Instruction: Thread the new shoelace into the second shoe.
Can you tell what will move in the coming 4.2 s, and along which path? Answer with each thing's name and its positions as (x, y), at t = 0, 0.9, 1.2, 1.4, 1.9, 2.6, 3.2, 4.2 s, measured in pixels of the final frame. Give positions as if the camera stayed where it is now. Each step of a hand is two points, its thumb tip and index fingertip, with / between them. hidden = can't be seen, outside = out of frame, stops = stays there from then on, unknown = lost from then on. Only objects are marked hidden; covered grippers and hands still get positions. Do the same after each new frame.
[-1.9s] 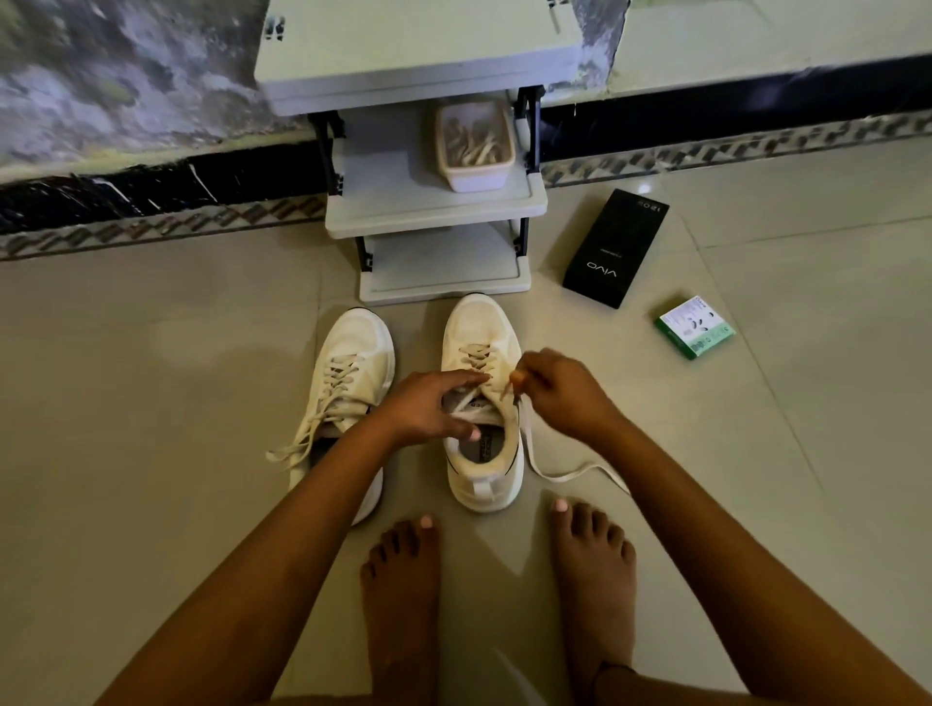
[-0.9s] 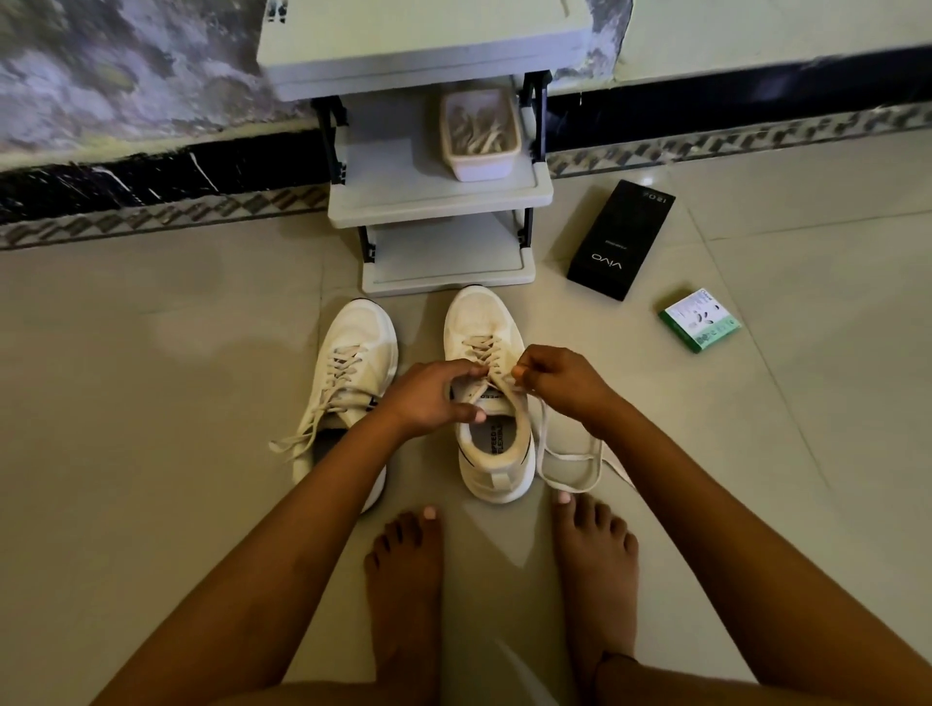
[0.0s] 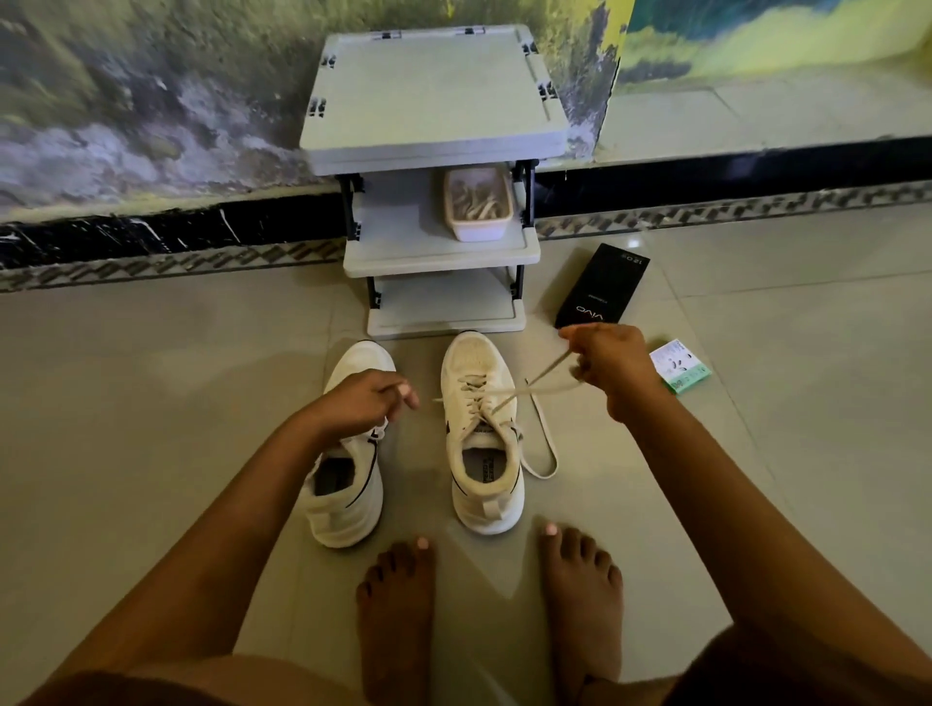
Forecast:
white shoelace: (521, 389) (509, 403) (510, 416) (514, 412) (512, 412) (480, 411) (475, 435) (469, 418)
left hand: (406, 384)/(419, 409) (439, 401)/(434, 413) (427, 409)/(449, 407) (433, 407)/(447, 407) (502, 451)/(503, 436) (470, 425)/(488, 411) (469, 440)/(461, 419) (445, 434)/(460, 423)
right hand: (570, 333)/(557, 333) (559, 359)/(545, 362) (563, 375)/(560, 389) (543, 387)/(548, 404) (539, 386)/(539, 401) (479, 417)/(476, 404) (488, 435)/(485, 439) (478, 432)/(471, 439)

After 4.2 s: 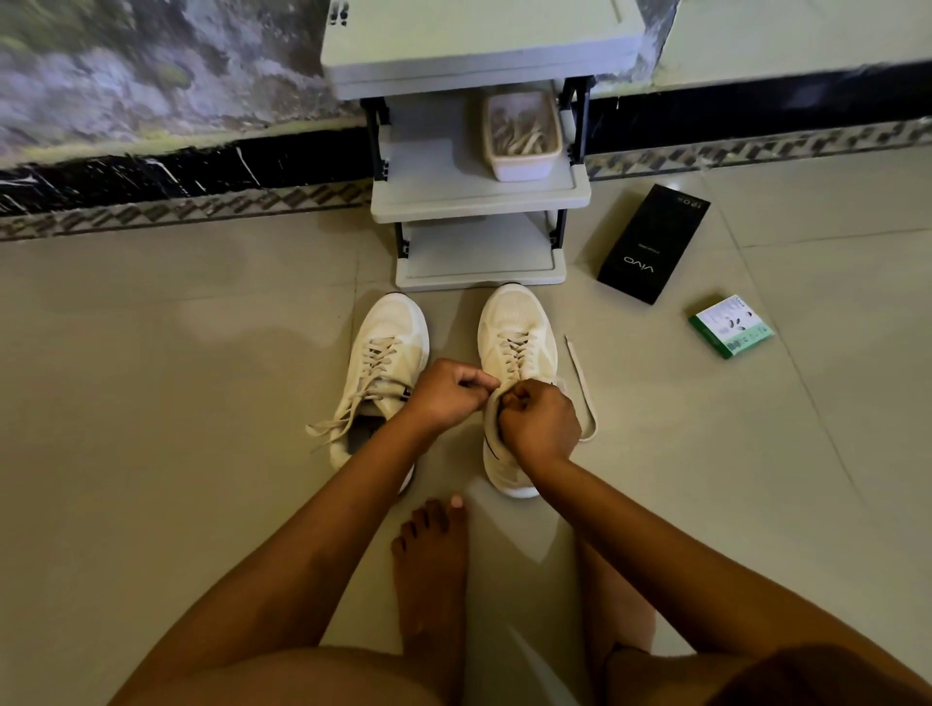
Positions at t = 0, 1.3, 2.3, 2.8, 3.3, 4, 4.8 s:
white shoelace: (507, 378) (487, 363) (466, 339) (518, 382) (521, 380) (526, 229) (530, 206)
left hand: (481, 394)/(496, 383) (455, 253)/(465, 257) (397, 230)/(407, 245) (501, 383)/(496, 364) (464, 312)/(476, 332) (491, 4)/(501, 4) outside
right hand: (516, 394)/(508, 400) (514, 411)/(530, 360) (510, 414)/(536, 363) (545, 373)/(542, 394) (567, 338)/(553, 363) (576, 42)/(562, 23) outside

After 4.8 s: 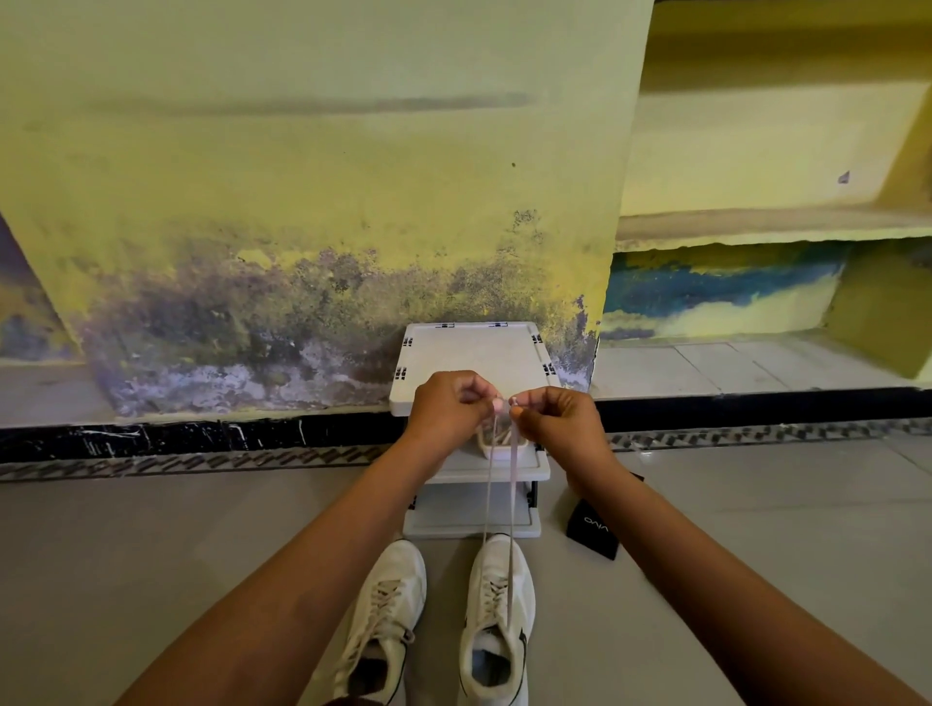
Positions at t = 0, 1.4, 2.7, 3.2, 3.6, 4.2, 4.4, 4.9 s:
white shoelace: (501, 495) (496, 568) (497, 577) (500, 560) (494, 595) (494, 625) stops
left hand: (498, 400)/(499, 399) (492, 544)/(499, 534) (495, 542)/(492, 533) (464, 528)/(468, 529) (390, 543)/(387, 534) (447, 593)/(443, 570) (484, 625)/(477, 610) (455, 607)/(456, 612)
right hand: (509, 407)/(508, 404) (497, 540)/(499, 543) (499, 553)/(507, 555) (522, 535)/(514, 536) (541, 554)/(543, 568) (548, 626)/(542, 602) (514, 625)/(509, 614) (540, 621)/(533, 619)

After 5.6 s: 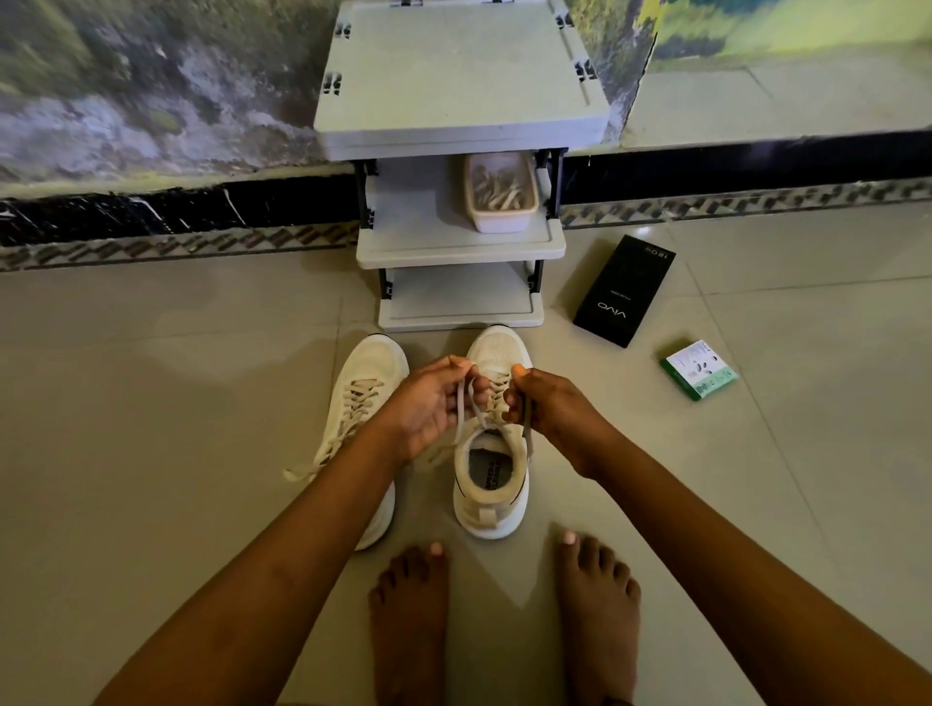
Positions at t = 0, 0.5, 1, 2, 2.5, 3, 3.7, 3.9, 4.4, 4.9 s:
white shoelace: (491, 408) (489, 401) (492, 408) (492, 412) (494, 412) (497, 415) (495, 430) stops
left hand: (467, 364)/(482, 370) (482, 390)/(496, 373) (494, 401)/(508, 384) (485, 403)/(499, 416) (512, 425)/(498, 409) (486, 394)/(484, 400) (429, 409)/(421, 416) (425, 419)/(417, 426) (428, 420)/(418, 427) (432, 429)/(423, 434)
right hand: (509, 367)/(500, 397) (501, 391)/(493, 381) (498, 393)/(501, 396) (496, 410)/(504, 401) (503, 409)/(516, 404) (514, 396)/(518, 413) (557, 414)/(562, 424) (560, 416)/(566, 419) (557, 415)/(565, 412) (562, 415)/(574, 413)

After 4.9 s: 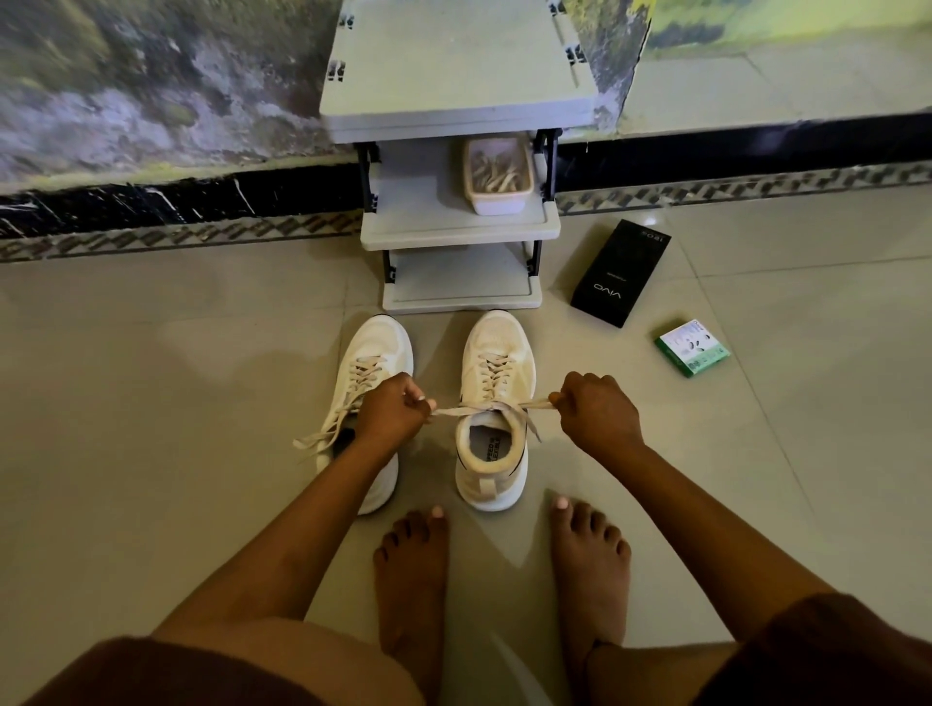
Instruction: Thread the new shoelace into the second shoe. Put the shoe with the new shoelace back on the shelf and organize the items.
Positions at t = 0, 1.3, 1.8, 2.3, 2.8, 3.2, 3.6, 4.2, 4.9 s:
white sneaker: (495, 410) (496, 393) (522, 172) (500, 3) (493, 38) (484, 27) stops
white sneaker: (361, 410) (411, 391) (373, 160) (392, 1) (396, 44) (382, 32) stops
white shoelace: (495, 405) (490, 362) (519, 74) outside outside outside stops
black Vivo phone box: (620, 272) (620, 272) (620, 272) (620, 272) (620, 272) (620, 272) (620, 272) (628, 263) outside
small green and white box: (692, 346) (692, 346) (692, 346) (692, 346) (692, 346) (692, 346) (692, 346) (689, 336) outside
left hand: (432, 401)/(423, 404) (422, 434)/(427, 404) (358, 204)/(320, 172) outside (408, 16)/outside (545, 134)/(552, 39) (624, 299)/(611, 248) (637, 316)/(611, 266) unknown
right hand: (555, 387)/(568, 385) (467, 443)/(462, 412) (497, 209)/(498, 165) outside (460, 15)/outside (627, 136)/(628, 51) (698, 298)/(705, 254) (677, 355)/(706, 315) outside

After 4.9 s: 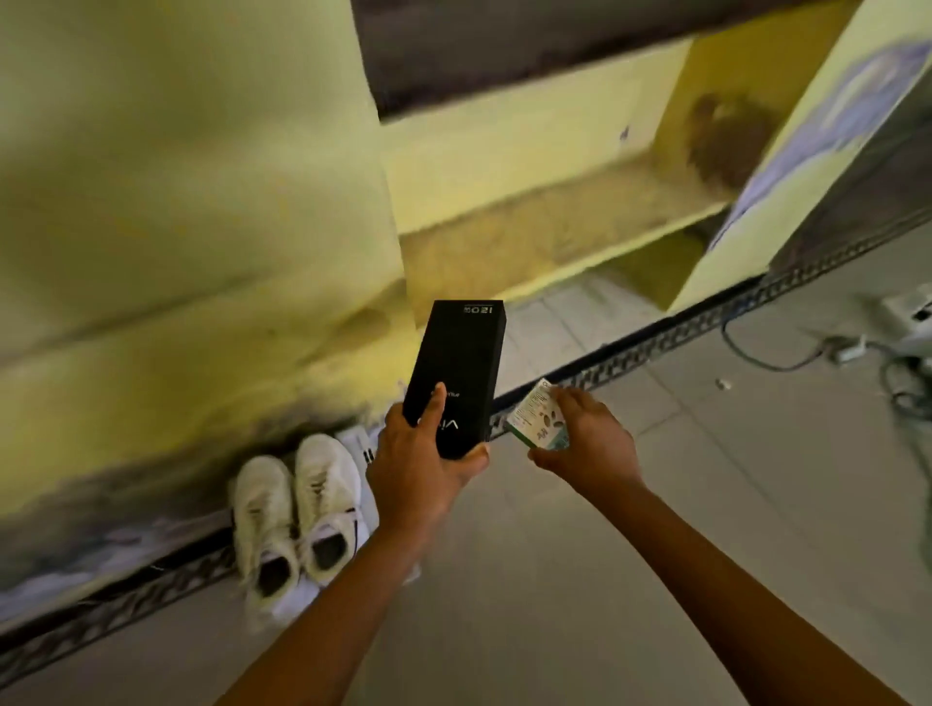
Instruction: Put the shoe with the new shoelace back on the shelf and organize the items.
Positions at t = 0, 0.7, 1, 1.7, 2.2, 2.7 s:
black Vivo phone box: (456, 376) outside outside (369, 5) (369, 3) (363, 10)
small green and white box: (539, 418) outside outside outside outside outside
left hand: (488, 439)/(439, 376) outside outside (429, 11)/outside (428, 16)/outside (414, 15)/outside
right hand: (527, 450)/(550, 378) (629, 7)/outside outside outside (445, 19)/outside (418, 7)/outside

